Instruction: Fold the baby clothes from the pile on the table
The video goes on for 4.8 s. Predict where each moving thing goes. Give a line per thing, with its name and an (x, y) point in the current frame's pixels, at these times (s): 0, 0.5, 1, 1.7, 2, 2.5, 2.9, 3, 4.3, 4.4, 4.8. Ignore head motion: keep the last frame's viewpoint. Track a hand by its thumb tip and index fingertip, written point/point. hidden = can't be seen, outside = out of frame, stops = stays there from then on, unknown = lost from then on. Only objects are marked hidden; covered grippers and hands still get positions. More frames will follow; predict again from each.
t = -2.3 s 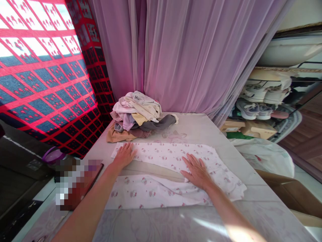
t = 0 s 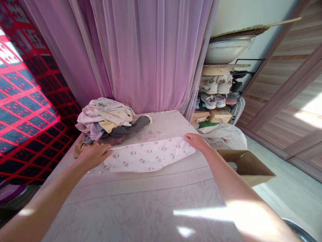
white patterned baby pants: (146, 156) (144, 155) (144, 155) (148, 164) stops
left hand: (111, 151)/(110, 152) (97, 158)/(91, 156) (96, 160)/(88, 163) (92, 171)/(90, 166) (152, 177)/(153, 179) (167, 175)/(168, 174) (165, 182)/(170, 179) (165, 183)/(169, 179) (160, 181)/(163, 178) (162, 181)/(165, 179) (163, 183)/(165, 183)
right hand: (184, 139)/(183, 140) (182, 145)/(187, 148) (181, 143)/(184, 141) (194, 151)/(194, 148) (175, 170)/(171, 171) (177, 172)/(171, 170) (171, 177)/(166, 177) (171, 177)/(166, 178) (172, 182)/(170, 185) stops

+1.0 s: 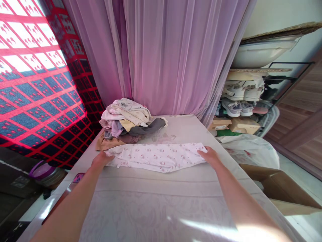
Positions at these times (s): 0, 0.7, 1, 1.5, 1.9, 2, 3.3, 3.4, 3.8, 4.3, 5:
white patterned baby pants: (158, 157) (163, 167) (163, 165) (162, 164) (163, 164) (163, 164) (162, 165) (163, 165) (162, 166) (160, 166) (162, 166)
left hand: (114, 155)/(107, 156) (111, 164)/(109, 159) (167, 180)/(168, 183) (183, 181)/(183, 181) (181, 188)/(186, 186) (180, 189)/(185, 186) (175, 186)/(178, 183) (177, 186)/(180, 185) (178, 189)/(180, 189) (181, 189)/(184, 188) (181, 192)/(185, 191)
right hand: (198, 150)/(201, 148) (213, 161)/(213, 157) (192, 177)/(187, 178) (193, 180)/(187, 177) (187, 184)/(181, 183) (187, 184)/(182, 184) (188, 189)/(187, 192) (188, 190)/(187, 192) (187, 188)/(186, 191) (220, 168)/(221, 166) (196, 163)/(196, 156)

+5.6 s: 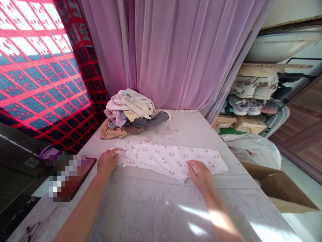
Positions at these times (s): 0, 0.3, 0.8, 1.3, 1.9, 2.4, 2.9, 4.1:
left hand: (116, 154)/(118, 150) (118, 152)/(120, 151) (111, 149)/(113, 150) (112, 156)/(110, 158) (111, 150)/(109, 149) (112, 151)/(109, 147) (111, 153)/(114, 149) (111, 154)/(114, 151)
right hand: (190, 165)/(186, 163) (178, 178)/(176, 179) (178, 177)/(177, 179) (178, 179)/(177, 180) (178, 179)/(176, 179) (178, 178)/(176, 179) (179, 151)/(175, 149) (150, 167)/(147, 159)

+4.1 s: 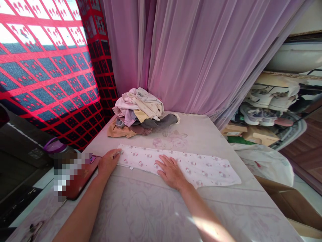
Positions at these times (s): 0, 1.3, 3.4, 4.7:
left hand: (119, 153)/(121, 150) (114, 157)/(117, 150) (151, 161)/(151, 151) (182, 178)/(180, 159)

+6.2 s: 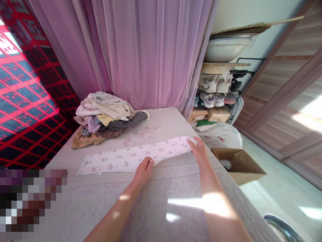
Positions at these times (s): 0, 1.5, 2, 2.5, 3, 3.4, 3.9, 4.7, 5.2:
left hand: (152, 161)/(153, 165) (164, 164)/(162, 151) (165, 164)/(163, 152) (169, 159)/(167, 148) (170, 159)/(167, 148) (170, 159)/(166, 147) (127, 160)/(126, 151) stops
right hand: (188, 141)/(192, 138) (171, 143)/(171, 143) (175, 137)/(176, 141) (179, 140)/(180, 143) (176, 139)/(174, 138) (174, 149)/(173, 143) stops

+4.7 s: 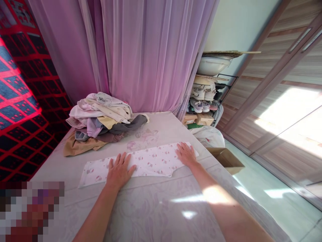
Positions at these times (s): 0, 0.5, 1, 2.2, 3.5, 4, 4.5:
white patterned baby pants: (144, 162) (144, 162) (144, 162) (144, 162) (144, 162) (144, 162) (157, 164)
left hand: (133, 165)/(129, 155) (133, 165)/(129, 155) (128, 166)/(126, 159) (87, 191)/(87, 183) (85, 187)/(78, 185) stops
right hand: (175, 150)/(175, 145) (176, 150)/(175, 145) (167, 166)/(165, 158) (166, 179)/(161, 170) (168, 181)/(163, 173) (169, 181)/(165, 176) (148, 177)/(143, 178)

